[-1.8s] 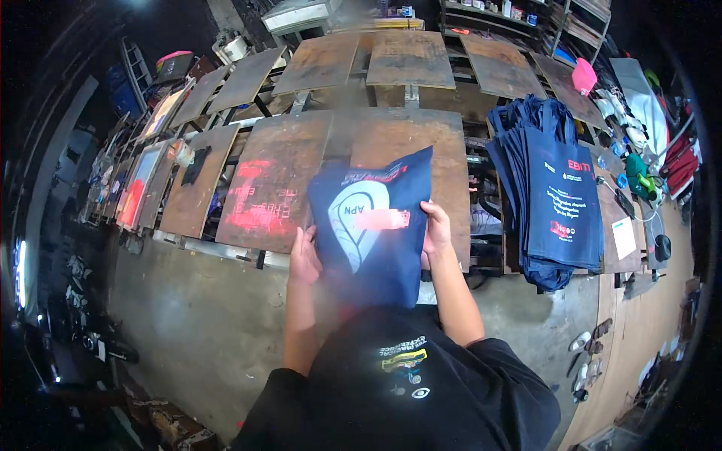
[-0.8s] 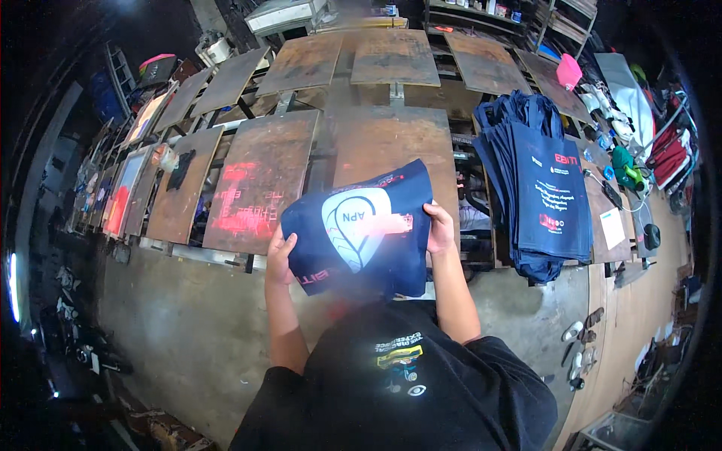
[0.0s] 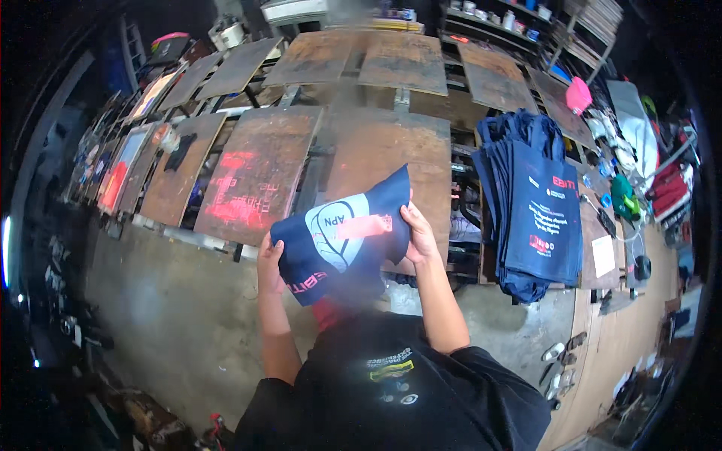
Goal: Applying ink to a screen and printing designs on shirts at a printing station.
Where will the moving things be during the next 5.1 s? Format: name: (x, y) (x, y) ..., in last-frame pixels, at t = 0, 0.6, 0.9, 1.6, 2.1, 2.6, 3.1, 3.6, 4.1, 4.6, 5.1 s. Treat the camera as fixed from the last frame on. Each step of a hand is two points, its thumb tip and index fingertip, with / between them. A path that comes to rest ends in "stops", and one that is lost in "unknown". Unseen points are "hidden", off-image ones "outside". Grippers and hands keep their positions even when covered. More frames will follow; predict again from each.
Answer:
navy tote bag with white APN logo: (344, 237) (264, 256) (197, 279) (131, 301) (111, 276) (102, 266) (86, 258) (75, 253) (77, 239) (72, 223) (73, 209)
left hand: (282, 241)/(281, 226) (227, 276)/(225, 263) (178, 305)/(175, 296) (127, 330)/(127, 324) (105, 300)/(107, 299) (97, 288)/(99, 287) (82, 277)/(84, 276) (70, 270)/(72, 269) (71, 253)/(73, 253) (70, 238)/(72, 236) (67, 215)/(69, 214)
right hand: (404, 205)/(391, 192) (304, 198)/(296, 188) (216, 234)/(213, 229) (128, 254)/(126, 252) (111, 242)/(111, 246) (100, 229)/(97, 236) (85, 233)/(84, 232) (78, 230)/(75, 231) (81, 218)/(80, 217) (75, 207)/(75, 202) (82, 186)/(83, 183)

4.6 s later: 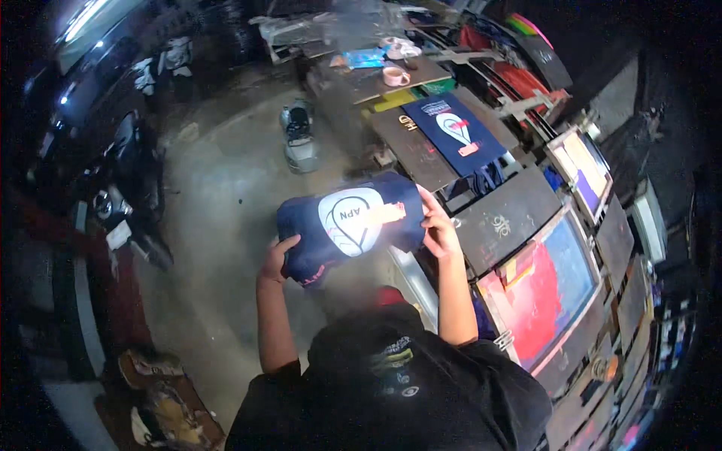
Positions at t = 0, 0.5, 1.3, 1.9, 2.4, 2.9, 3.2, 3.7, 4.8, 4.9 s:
navy tote bag with white APN logo: (351, 227) (353, 156) (417, 73) (419, 112) (461, 104) (455, 143) stops
left hand: (298, 239)/(304, 231) (315, 142)/(317, 136) (405, 78)/(408, 69) (406, 89)/(414, 93) (433, 73)/(444, 74) (415, 126)/(411, 128) (412, 123)/(407, 125) (408, 126)/(404, 123) (418, 136)/(422, 122) (419, 136)/(423, 123)
right hand: (425, 227)/(415, 188) (429, 148)/(428, 137) (447, 117)/(435, 112) (443, 140)/(459, 144) (494, 135)/(509, 131) (463, 187)/(466, 188) (460, 190)/(466, 191) (461, 191)/(467, 193) (488, 175)/(494, 182) (488, 180)/(490, 186)

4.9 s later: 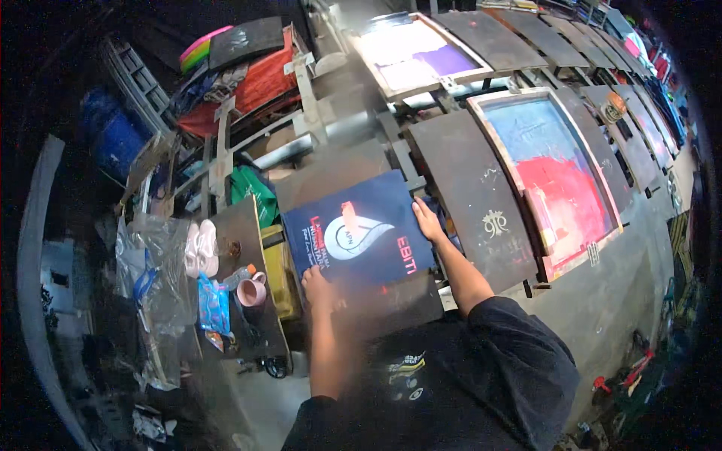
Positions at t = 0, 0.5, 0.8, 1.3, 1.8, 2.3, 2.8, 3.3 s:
left hand: (337, 279)/(317, 267) (336, 279)/(315, 267) (338, 276)/(316, 265) (322, 274)/(295, 269) (321, 272)/(299, 264) (353, 293)/(340, 274) (356, 294)/(340, 273) (444, 381)/(446, 379)
right hand: (414, 204)/(416, 198) (411, 194)/(423, 174) (377, 239)/(385, 207) (394, 220)/(415, 198) (411, 248)/(431, 233) (385, 277)/(397, 255) (390, 292)/(405, 268) (462, 342)/(440, 328)

